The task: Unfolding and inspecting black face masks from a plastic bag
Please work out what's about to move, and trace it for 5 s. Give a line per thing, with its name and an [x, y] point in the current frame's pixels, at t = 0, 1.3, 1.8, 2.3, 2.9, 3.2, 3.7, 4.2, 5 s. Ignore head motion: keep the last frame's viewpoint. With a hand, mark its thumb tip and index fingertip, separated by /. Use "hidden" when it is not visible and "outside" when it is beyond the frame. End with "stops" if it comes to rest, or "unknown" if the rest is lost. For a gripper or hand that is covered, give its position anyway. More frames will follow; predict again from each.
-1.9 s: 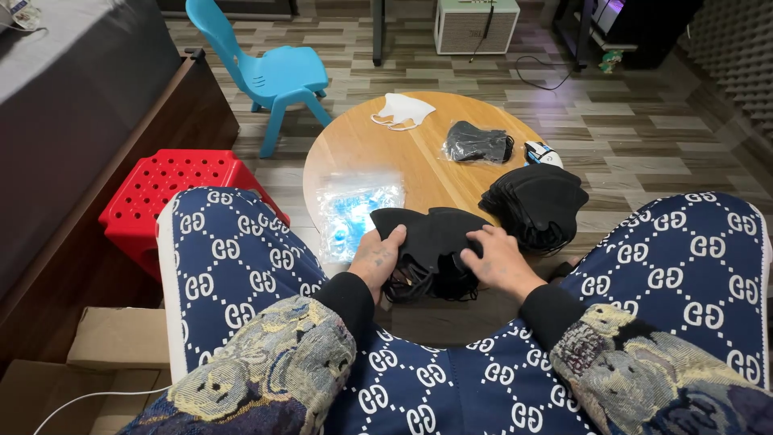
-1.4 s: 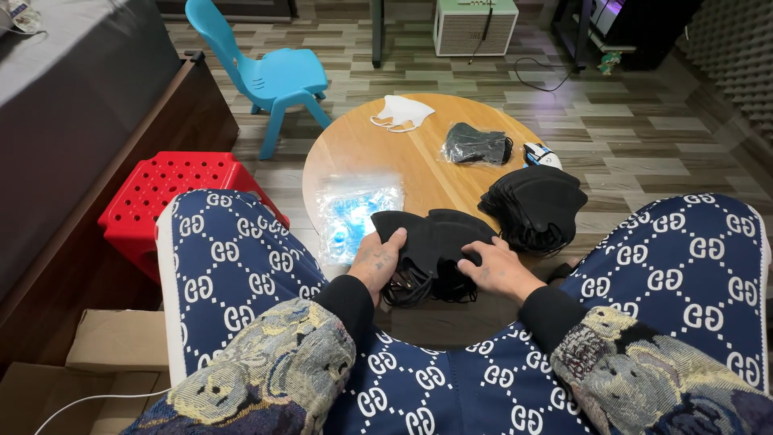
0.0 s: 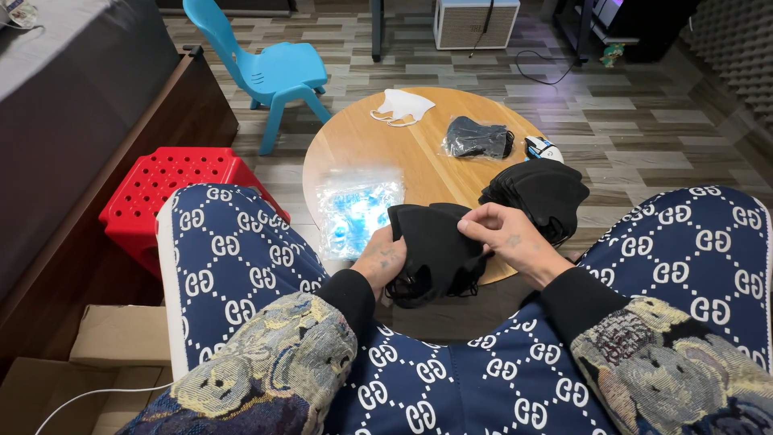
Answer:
stack of black face masks: [432, 248] [443, 247] [443, 245] [404, 235] [403, 236] [402, 235] [404, 232] [428, 245] [437, 247]
left hand: [431, 218]/[427, 224] [410, 196]/[420, 198] [421, 181]/[426, 200] [405, 222]/[395, 231] [407, 221]/[394, 228] [408, 221]/[397, 226] [403, 219]/[393, 224] [414, 217]/[404, 226] [431, 181]/[435, 218]
right hand: [460, 227]/[462, 223] [457, 217]/[446, 230] [457, 212]/[449, 225] [464, 230]/[464, 226] [460, 257]/[464, 247] [465, 258]/[466, 249] [487, 234]/[485, 224] [471, 231]/[461, 223] [457, 226]/[461, 223]

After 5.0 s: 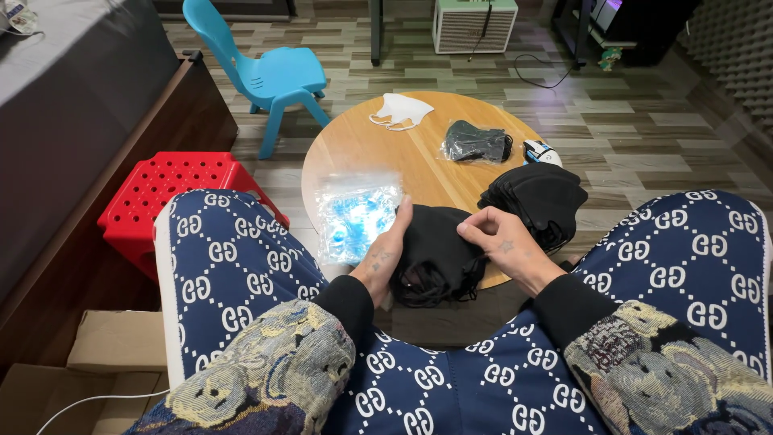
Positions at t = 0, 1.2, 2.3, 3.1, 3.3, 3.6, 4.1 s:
stack of black face masks: [436, 250] [441, 247] [401, 240] [399, 238] [403, 238] [390, 230] [428, 248]
left hand: [430, 185]/[434, 222] [433, 195]/[442, 214] [407, 226]/[396, 230] [406, 225]/[397, 231] [405, 223]/[396, 231] [394, 214]/[380, 223] [420, 224]/[417, 225]
right hand: [456, 230]/[460, 227] [457, 214]/[447, 228] [457, 231]/[466, 239] [469, 247]/[478, 249] [488, 239]/[485, 234] [528, 212]/[521, 203] [461, 232]/[458, 226]

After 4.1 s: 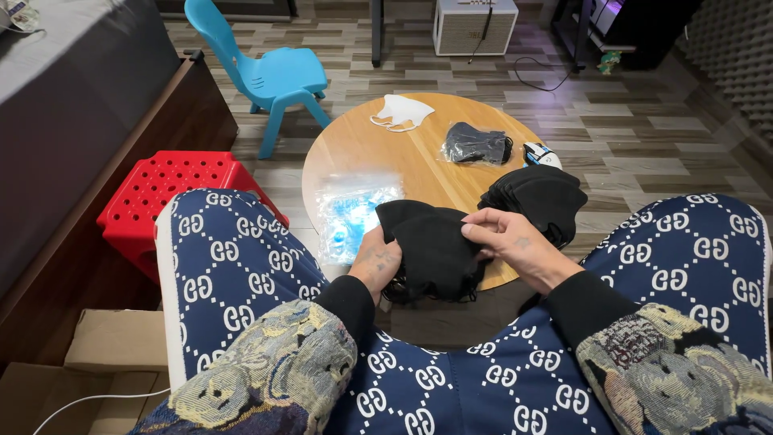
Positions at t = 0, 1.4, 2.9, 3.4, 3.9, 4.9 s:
stack of black face masks: [429, 248] [439, 253] [402, 240] [399, 239] [400, 240] [427, 245]
left hand: [421, 223]/[418, 224] [439, 208]/[427, 216] [406, 224]/[392, 234] [401, 223]/[389, 231] [402, 222]/[387, 231] [412, 215]/[406, 225]
right hand: [462, 232]/[459, 226] [460, 220]/[456, 231] [463, 239]/[466, 228] [460, 258]/[463, 251] [463, 261]/[466, 253] [464, 225]/[457, 216]

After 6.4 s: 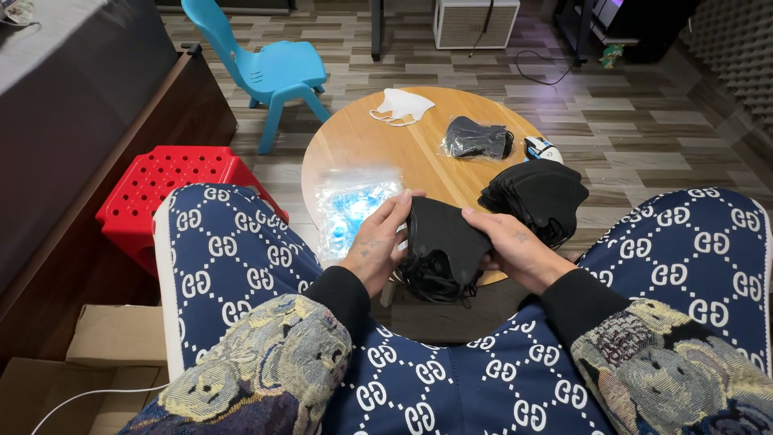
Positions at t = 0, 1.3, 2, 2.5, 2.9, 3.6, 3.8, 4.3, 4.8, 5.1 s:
stack of black face masks: [443, 245] [395, 234] [397, 232] [395, 229] [435, 247] [437, 247] stops
left hand: [410, 193]/[422, 193] [395, 215]/[379, 226] [397, 217]/[379, 227] [398, 211]/[383, 222] [436, 223]/[433, 228] [445, 218]/[439, 236] [419, 175]/[436, 216] [432, 203]/[434, 218] [413, 197]/[424, 195] [409, 191]/[423, 198]
right hand: [463, 212]/[456, 232] [460, 258]/[464, 245] [473, 250]/[473, 245] [498, 216]/[497, 204] [460, 227]/[466, 226] [459, 226]/[467, 227] [458, 225]/[469, 227] [461, 219]/[460, 237] [459, 215]/[455, 240] [458, 214]/[454, 236]

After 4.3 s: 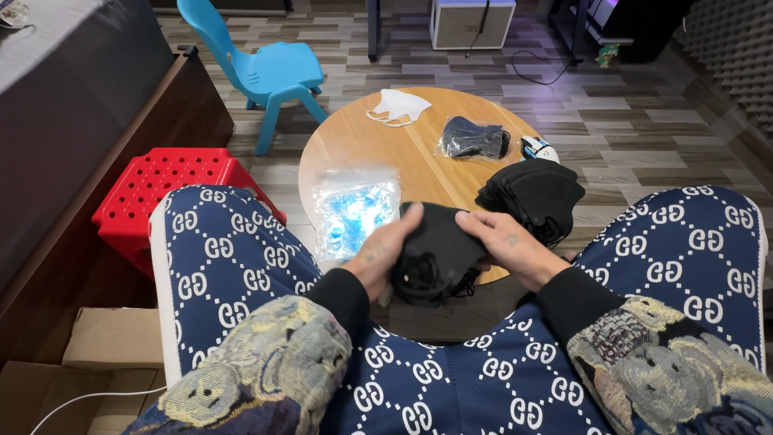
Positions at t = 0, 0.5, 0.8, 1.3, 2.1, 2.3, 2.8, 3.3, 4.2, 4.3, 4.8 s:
stack of black face masks: [437, 249] [439, 247] [438, 248] [437, 240] [463, 222] [462, 225] [461, 226] [461, 226] [457, 228] [455, 229] [449, 242]
clear plastic bag: [355, 211] [355, 211] [355, 211] [355, 211] [355, 211] [361, 215] [376, 224] [379, 222] [371, 187] [370, 186] [387, 204]
left hand: [429, 202]/[430, 218] [409, 197]/[420, 195] [405, 191]/[420, 198] [437, 228]/[431, 235] [376, 228]/[353, 223] [390, 240]/[355, 232] [369, 238]/[341, 230] [357, 229]/[329, 235] [363, 197]/[353, 173] [369, 193]/[365, 171] [383, 181]/[380, 186]
right hand: [457, 219]/[456, 236] [456, 214]/[451, 239] [454, 213]/[451, 235] [459, 200]/[459, 212] [472, 205]/[478, 210] [469, 206]/[476, 211] [469, 210]/[473, 216] [470, 211]/[474, 218] [463, 207]/[473, 214] [459, 208]/[471, 215] [448, 224]/[452, 228]

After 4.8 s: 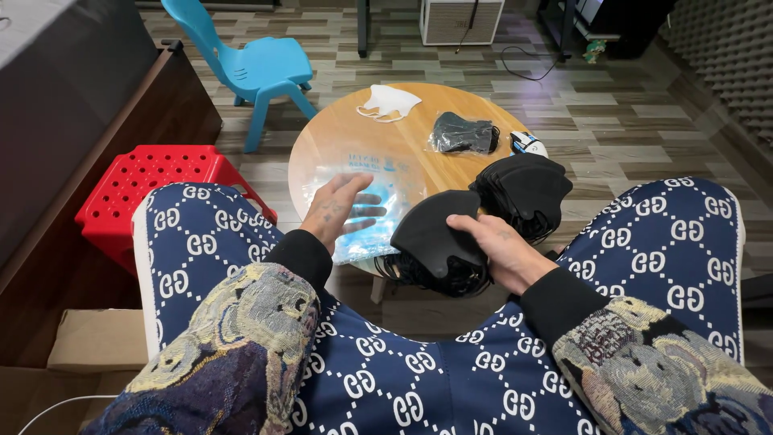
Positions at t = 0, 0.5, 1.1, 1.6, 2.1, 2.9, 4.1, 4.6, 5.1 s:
stack of black face masks: [440, 236] [473, 209] [484, 194] [463, 221] [461, 207] [425, 206] [482, 147] hidden hidden
clear plastic bag: [368, 187] [376, 209] [427, 240] [433, 241] [443, 211] [417, 206] [470, 146] outside hidden
left hand: [374, 176]/[370, 181] [395, 190]/[385, 205] [442, 215]/[439, 201] [454, 220]/[449, 205] [408, 193]/[389, 176] [417, 193]/[409, 197] [455, 193]/[447, 197] [405, 192]/[399, 196] [402, 198]/[391, 203]
right hand: [438, 218]/[443, 222] [466, 190]/[471, 191] [479, 186]/[474, 183] [478, 222]/[479, 222] [485, 211]/[488, 216] [436, 198]/[446, 214] [493, 157]/[519, 149] [772, 74]/outside outside

